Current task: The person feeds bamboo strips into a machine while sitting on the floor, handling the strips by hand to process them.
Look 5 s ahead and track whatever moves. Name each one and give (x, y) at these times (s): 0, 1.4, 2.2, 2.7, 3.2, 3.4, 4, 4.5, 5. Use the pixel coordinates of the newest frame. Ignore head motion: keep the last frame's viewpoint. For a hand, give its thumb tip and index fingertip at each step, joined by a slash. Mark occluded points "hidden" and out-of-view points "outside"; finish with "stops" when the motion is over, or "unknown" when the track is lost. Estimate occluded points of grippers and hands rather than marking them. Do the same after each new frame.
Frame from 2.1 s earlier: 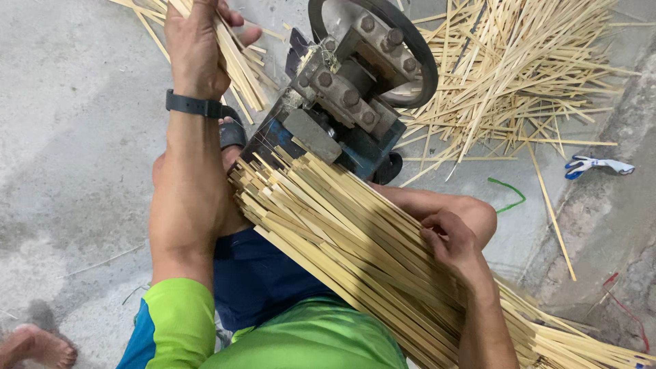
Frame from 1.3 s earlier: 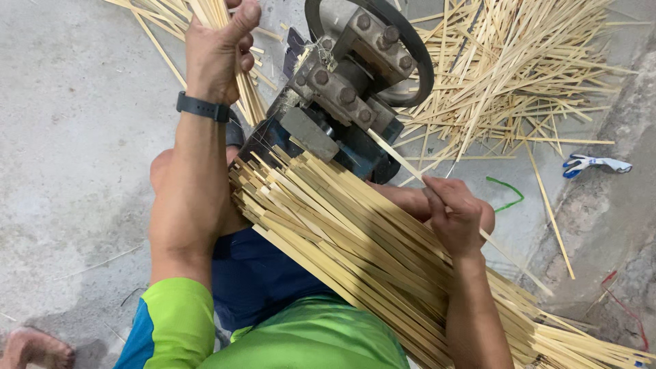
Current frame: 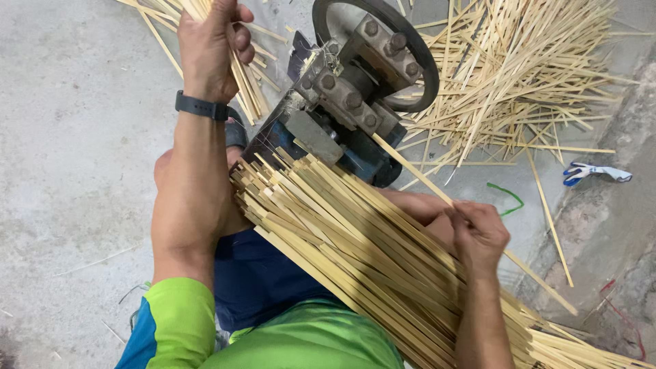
bunch of bamboo strips: (223, 36) (227, 32) (237, 34) (238, 32) (252, 36) (237, 33) (238, 32) (248, 39) (223, 32)
bamboo strip: hidden (456, 212) (261, 22) hidden hidden hidden hidden hidden hidden
bamboo strip: hidden hidden (468, 232) (431, 183) (282, 33) (266, 27) hidden hidden hidden
bamboo strip: hidden hidden hidden hidden hidden (467, 248) (449, 208) (305, 70) hidden
left hand: outside outside outside/(246, 0) outside (268, 4)/(265, 8) outside (260, 5)/(248, 4) (266, 10)/(263, 4) outside/(227, 3)
right hand: (449, 208)/(455, 201) (432, 193)/(433, 183) (463, 224)/(460, 221) (429, 201)/(435, 187) (416, 230)/(423, 222) (436, 234)/(439, 228) (441, 204)/(447, 196) (421, 229)/(419, 221) (445, 200)/(445, 196)

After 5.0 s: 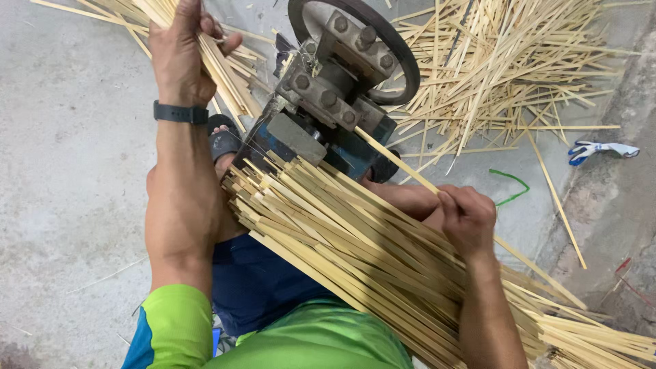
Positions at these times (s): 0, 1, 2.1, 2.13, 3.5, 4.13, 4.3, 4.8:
bunch of bamboo strips: (200, 41) (205, 40) (204, 38) (202, 37) (211, 37) (197, 36) (199, 38) (216, 43)
bamboo strip: (469, 217) (233, 34) hidden hidden hidden hidden hidden hidden
bamboo strip: hidden (469, 214) (230, 30) (224, 30) hidden hidden hidden hidden
bamboo strip: hidden hidden (478, 214) (476, 212) (239, 32) hidden hidden hidden
bamboo strip: hidden hidden hidden hidden hidden (460, 209) (462, 200) (444, 188)
left hand: outside/(202, 12) outside/(207, 3) outside/(203, 4) outside/(199, 4) outside/(212, 1) outside/(194, 4) (204, 5)/(207, 7) (233, 15)/(227, 12)
right hand: (441, 189)/(440, 184) (441, 188)/(442, 184) (460, 207)/(468, 198) (456, 204)/(463, 195) (406, 263)/(408, 252) (438, 195)/(440, 189) (444, 194)/(446, 187) (424, 182)/(428, 171)

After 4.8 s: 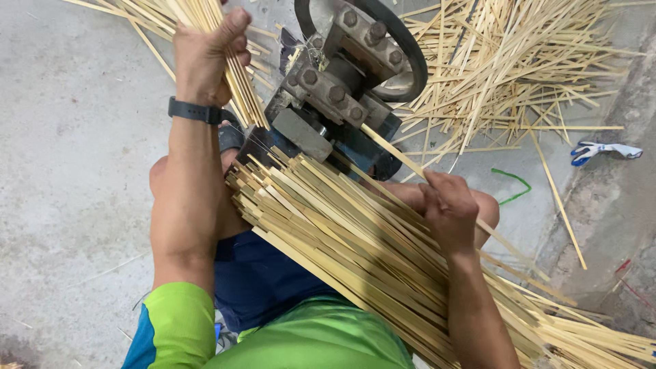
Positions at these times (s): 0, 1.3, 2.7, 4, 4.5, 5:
bunch of bamboo strips: (220, 41) (212, 38) (225, 40) (206, 53) (118, 94) (112, 203)
left hand: (239, 14)/(232, 10) (216, 3)/(220, 6) (240, 10)/(240, 5) (241, 27)/(238, 17) (106, 42)/(113, 45) (179, 211)/(175, 215)
right hand: (425, 186)/(430, 175) (422, 189)/(427, 178) (403, 238)/(404, 227) (413, 228)/(417, 217) (409, 230)/(407, 217) (412, 222)/(409, 210)

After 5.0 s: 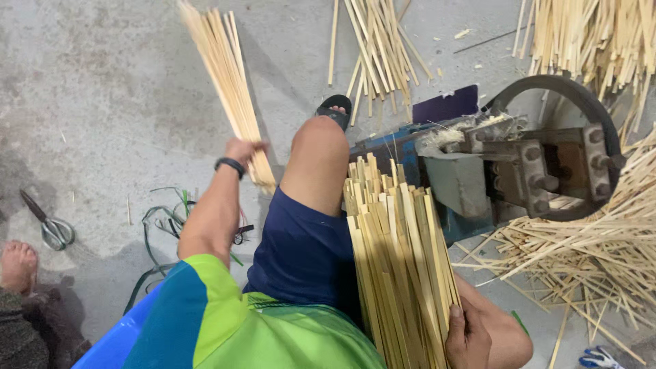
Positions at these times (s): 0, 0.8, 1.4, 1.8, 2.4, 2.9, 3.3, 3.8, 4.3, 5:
bunch of bamboo strips: (232, 97) (262, 87) stops
bunch of bamboo strips: hidden hidden (528, 261) (505, 113) (463, 55) (481, 75) (454, 62) (480, 74) (458, 63) (485, 77)
bamboo strip: hidden hidden hidden hidden (547, 331) (507, 103) (475, 66) hidden hidden hidden
bamboo strip: hidden hidden hidden hidden hidden hidden (542, 347) (523, 214) (491, 72) hidden
bamboo strip: hidden hidden hidden hidden hidden hidden hidden hidden (539, 343) (511, 116)
left hand: (266, 141)/(260, 141) (324, 47)/(304, 26) (524, 59)/(516, 58) (520, 57)/(514, 68) (492, 14)/(485, 32) (519, 38)/(517, 62) (485, 6)/(482, 35) (527, 50)/(510, 66) (503, 23)/(498, 49) (530, 43)/(516, 69)
right hand: (458, 308)/(459, 295) (480, 317)/(481, 311) (526, 288)/(540, 279) (472, 313)/(478, 307) (515, 286)/(532, 279) (476, 312)/(478, 306) (534, 331)/(547, 328) (475, 308)/(486, 300) (526, 315)/(542, 310) (477, 311)/(477, 305)

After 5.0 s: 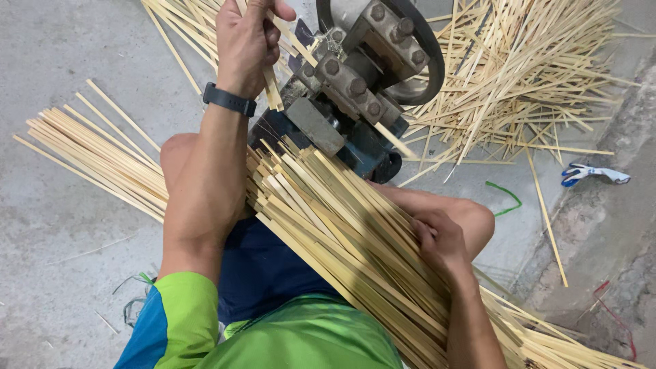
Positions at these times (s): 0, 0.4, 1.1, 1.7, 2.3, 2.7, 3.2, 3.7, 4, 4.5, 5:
bunch of bamboo strips: (256, 36) (237, 36) (259, 39) (243, 36) (256, 42) (248, 39) (260, 44) (247, 45) (247, 40) (261, 43) (250, 38)
bamboo strip: (305, 53) (269, 29) hidden hidden hidden hidden hidden hidden hidden hidden hidden
bamboo strip: hidden (474, 219) (308, 53) hidden hidden hidden hidden hidden hidden hidden hidden
bamboo strip: hidden hidden hidden (455, 205) (294, 29) (259, 32) hidden hidden hidden hidden hidden
bamboo strip: hidden hidden hidden hidden hidden (460, 217) (377, 125) (278, 27) hidden hidden hidden
bamboo strip: hidden hidden hidden hidden hidden hidden hidden (470, 225) (454, 203) (310, 44) (262, 30)
left hand: outside/(276, 12) outside outside/(266, 4) outside outside/(273, 7) outside outside/(277, 7) outside/(263, 7) outside outside/(275, 2) outside
right hand: (417, 222)/(415, 217) (468, 217)/(472, 210) (411, 222)/(409, 216) (429, 180)/(431, 171) (403, 229)/(404, 219) (454, 208)/(454, 200) (401, 210)/(403, 200) (458, 217)/(459, 211) (430, 190)/(434, 174) (406, 228)/(407, 222) (441, 192)/(449, 187)

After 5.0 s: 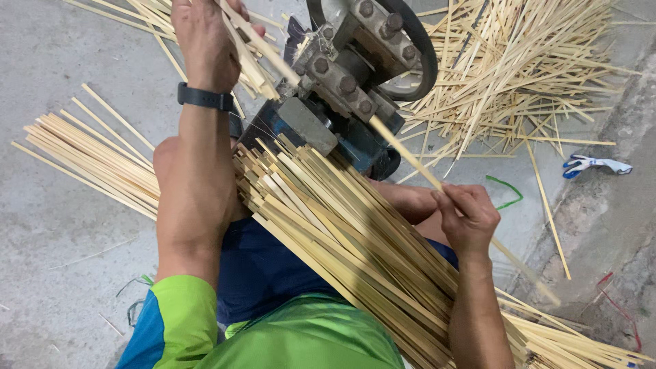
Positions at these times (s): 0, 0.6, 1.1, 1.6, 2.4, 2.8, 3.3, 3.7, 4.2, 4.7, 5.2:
bunch of bamboo strips: (239, 43) (249, 50) (237, 46) (236, 48) (239, 48) (238, 40) (235, 51) (232, 46) (237, 55) (246, 59) (242, 48)
bamboo strip: (463, 210) (302, 57) (265, 26) hidden hidden hidden hidden hidden hidden hidden hidden
bamboo strip: hidden hidden (420, 226) (463, 205) (272, 26) (254, 27) hidden hidden hidden hidden hidden
bamboo strip: hidden hidden hidden hidden (464, 220) (430, 180) (262, 31) hidden hidden hidden hidden
bamboo strip: hidden hidden hidden hidden hidden hidden hidden (458, 210) (445, 193) (287, 51) hidden
left hand: outside outside/(262, 8) outside outside outside outside outside/(236, 1) outside/(212, 1) outside outside/(259, 13) outside
right hand: (437, 190)/(445, 184) (400, 222)/(399, 215) (415, 225)/(416, 219) (430, 182)/(434, 178) (448, 213)/(452, 203) (413, 187)/(419, 179) (400, 237)/(403, 228) (460, 214)/(460, 206) (418, 192)/(424, 174) (402, 241)/(404, 231) (441, 199)/(447, 191)

